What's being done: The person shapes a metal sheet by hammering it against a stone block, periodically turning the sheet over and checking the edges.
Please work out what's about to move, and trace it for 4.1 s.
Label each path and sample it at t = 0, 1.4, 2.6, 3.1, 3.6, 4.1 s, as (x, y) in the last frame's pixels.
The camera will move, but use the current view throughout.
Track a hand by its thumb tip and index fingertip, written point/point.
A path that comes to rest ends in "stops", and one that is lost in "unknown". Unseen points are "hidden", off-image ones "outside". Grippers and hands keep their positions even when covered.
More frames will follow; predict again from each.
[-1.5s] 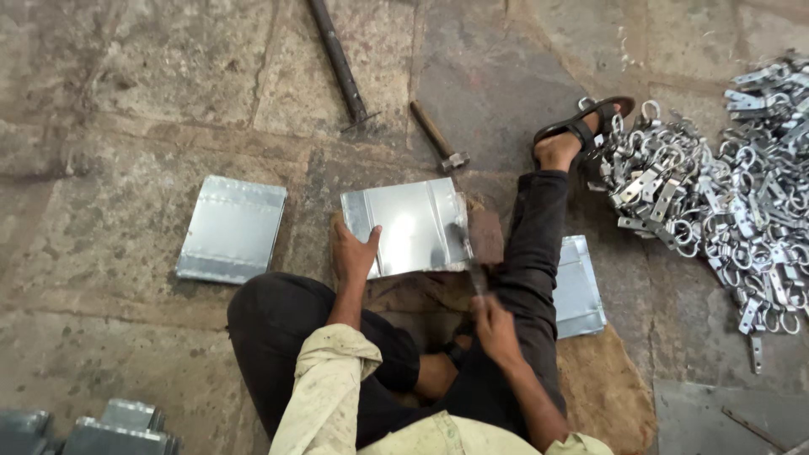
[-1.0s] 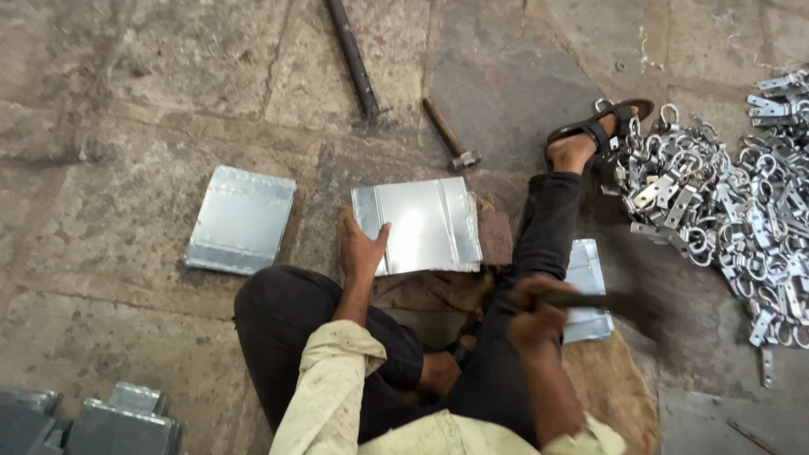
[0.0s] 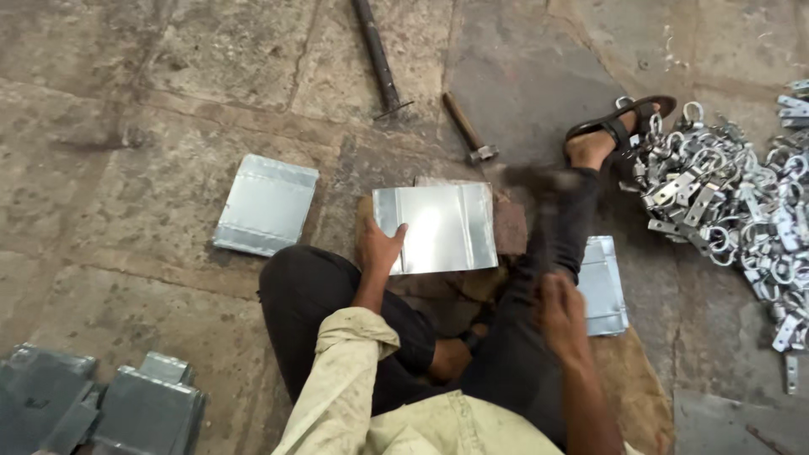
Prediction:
dark-handled ball-peen hammer: (547, 234) (597, 205) (500, 228) (490, 238) (728, 289) (737, 186)
right hand: (550, 280)/(540, 290) (582, 269)/(564, 286) (514, 270)/(506, 282) (513, 267)/(507, 269) (631, 282)/(598, 261) (657, 238)/(617, 235)

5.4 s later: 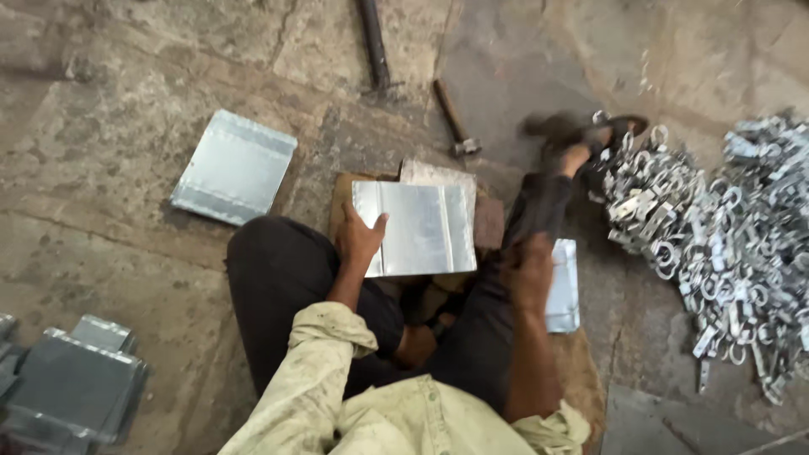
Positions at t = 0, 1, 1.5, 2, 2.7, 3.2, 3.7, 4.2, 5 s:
shiny metal sheet with folded edges: (413, 229) (418, 232) (424, 196) (440, 206) (433, 187) (399, 182) (402, 179) (405, 176) (401, 171)
dark-handled ball-peen hammer: (546, 183) (507, 221) (536, 217) (509, 252) (508, 246) (502, 255) (474, 246) (492, 213) (513, 200)
left hand: (386, 216)/(348, 203) (391, 218)/(354, 210) (385, 201)/(357, 197) (398, 201)/(371, 179) (410, 214)/(376, 200) (395, 202)/(365, 194) (394, 196)/(359, 192) (394, 186)/(357, 184) (387, 181)/(351, 184)
right hand: (537, 237)/(515, 251) (498, 254)/(489, 261) (535, 255)/(515, 268) (504, 277)/(494, 292) (501, 271)/(491, 285) (492, 280)/(498, 265) (475, 268)/(474, 258) (501, 228)/(504, 220) (507, 223)/(502, 228)

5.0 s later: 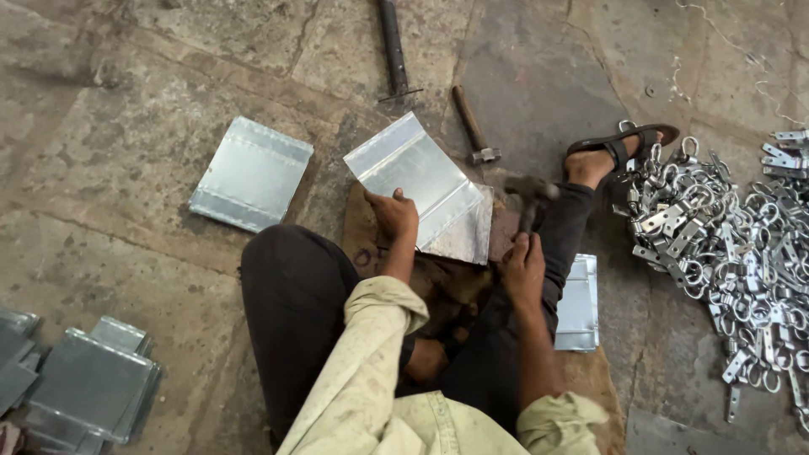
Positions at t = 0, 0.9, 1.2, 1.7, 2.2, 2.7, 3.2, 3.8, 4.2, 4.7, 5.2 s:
shiny metal sheet with folded edges: (413, 179) (411, 181) (413, 181) (412, 183) (416, 179) (411, 170) (413, 173) (403, 179) (427, 195) (431, 195) (434, 212)
dark-handled ball-peen hammer: (527, 217) (491, 232) (509, 234) (476, 238) (491, 242) (494, 216) (458, 246) (467, 273) (491, 283) (486, 284) (500, 292)
left hand: (399, 189)/(362, 190) (399, 185)/(365, 193) (398, 184)/(364, 191) (399, 183)/(365, 191) (401, 183)/(367, 191) (399, 181)/(365, 187) (401, 178)/(366, 184) (388, 186)/(354, 192) (418, 248)/(390, 241) (376, 204)/(347, 172) (399, 205)/(369, 192)
right hand: (519, 241)/(514, 245) (499, 246)/(505, 236) (496, 252)/(491, 258) (482, 251)/(482, 260) (484, 261)/(479, 271) (493, 241)/(492, 243) (466, 260)/(466, 266) (466, 290)/(466, 293) (476, 306)/(486, 299) (470, 322)/(479, 313) (485, 320)/(484, 323)

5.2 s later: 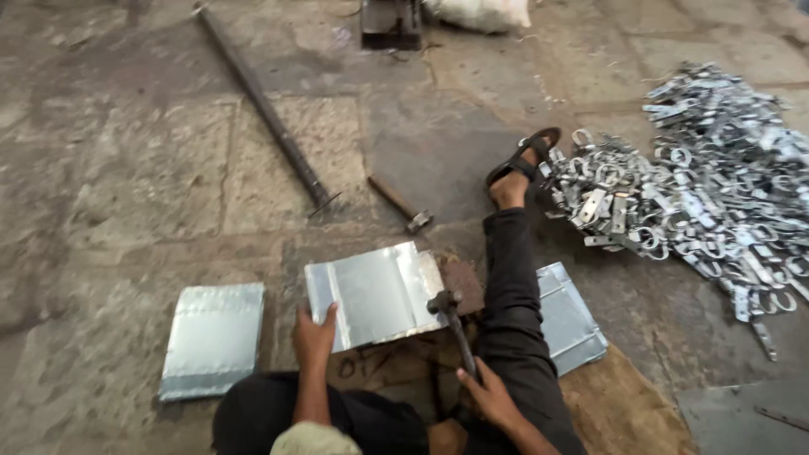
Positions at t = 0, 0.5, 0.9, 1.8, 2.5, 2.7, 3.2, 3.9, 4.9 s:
shiny metal sheet with folded edges: (373, 296) (356, 289) (355, 288) (357, 286) (362, 289) (363, 289) stops
dark-handled ball-peen hammer: (459, 337) (444, 335) (429, 336) (487, 277) (512, 273) (627, 342) (547, 249) (564, 247) (467, 306)
right hand: (458, 371)/(461, 374) (452, 368)/(455, 386) (445, 360)/(446, 379) (505, 325)/(497, 347) (522, 320)/(508, 342) (610, 351)/(562, 329) (542, 318)/(525, 328) (548, 306)/(531, 327) (476, 334)/(464, 334)

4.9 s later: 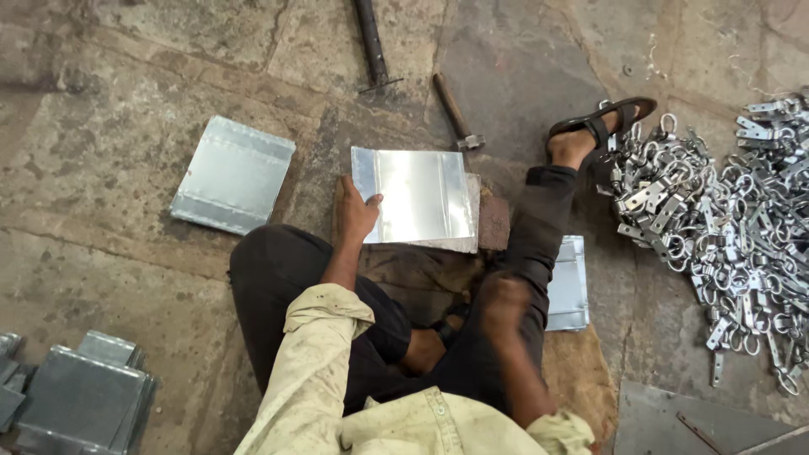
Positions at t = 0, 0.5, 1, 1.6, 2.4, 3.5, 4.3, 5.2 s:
shiny metal sheet with folded edges: (411, 196) (417, 205) (417, 210) (412, 209) (412, 212) stops
dark-handled ball-peen hammer: (521, 253) (694, 336) (716, 274) (564, 228) (692, 304) (495, 219) (544, 198) (520, 226)
right hand: (521, 283)/(504, 277) (625, 326)/(581, 293) (661, 299)/(617, 302) (567, 288)/(538, 303) (603, 317)/(571, 299) (501, 263)/(489, 277) (529, 249)/(509, 266) (507, 273)/(499, 285)

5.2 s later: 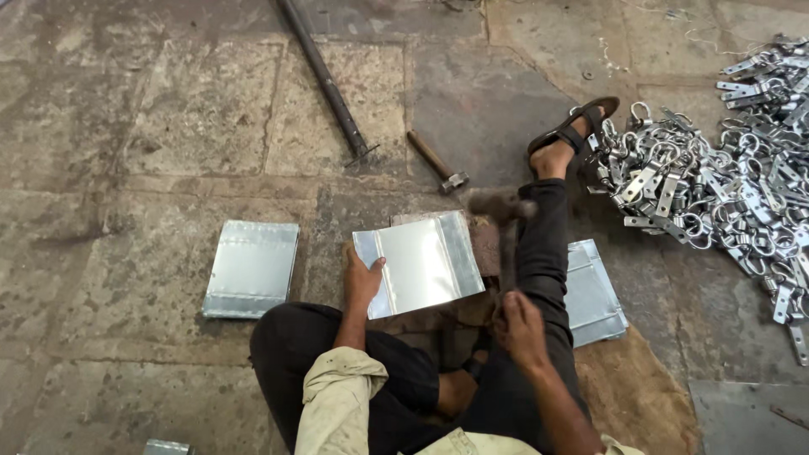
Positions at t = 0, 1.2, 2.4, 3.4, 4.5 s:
dark-handled ball-peen hammer: (508, 249) (455, 254) (492, 234) (506, 234) (463, 264)
right hand: (508, 296)/(505, 310) (476, 274)/(474, 287) (496, 258)/(490, 264) (495, 279)/(491, 280) (482, 295)/(480, 308)

